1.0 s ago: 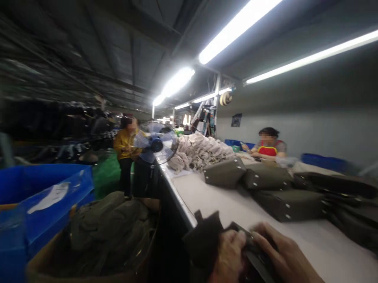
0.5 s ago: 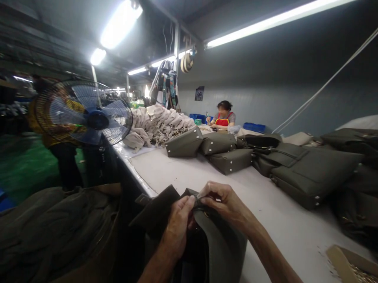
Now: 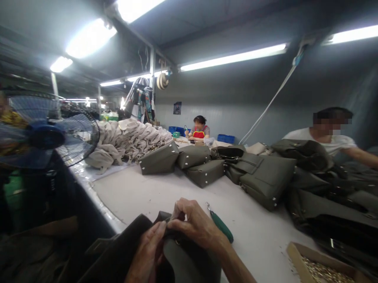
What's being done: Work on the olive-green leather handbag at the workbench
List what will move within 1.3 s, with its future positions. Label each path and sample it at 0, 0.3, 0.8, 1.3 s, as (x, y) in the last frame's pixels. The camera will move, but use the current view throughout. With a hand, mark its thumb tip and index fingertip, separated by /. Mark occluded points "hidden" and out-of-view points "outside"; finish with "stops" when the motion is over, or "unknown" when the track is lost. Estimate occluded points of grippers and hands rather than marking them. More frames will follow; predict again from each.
olive-green leather handbag: (174, 255) (177, 258) (178, 251) (179, 265)
left hand: (171, 222)/(173, 225) (171, 245)/(166, 229) unknown
right hand: (171, 225)/(176, 225) (169, 225)/(172, 223) (170, 236)/(174, 233) (166, 230)/(172, 226)

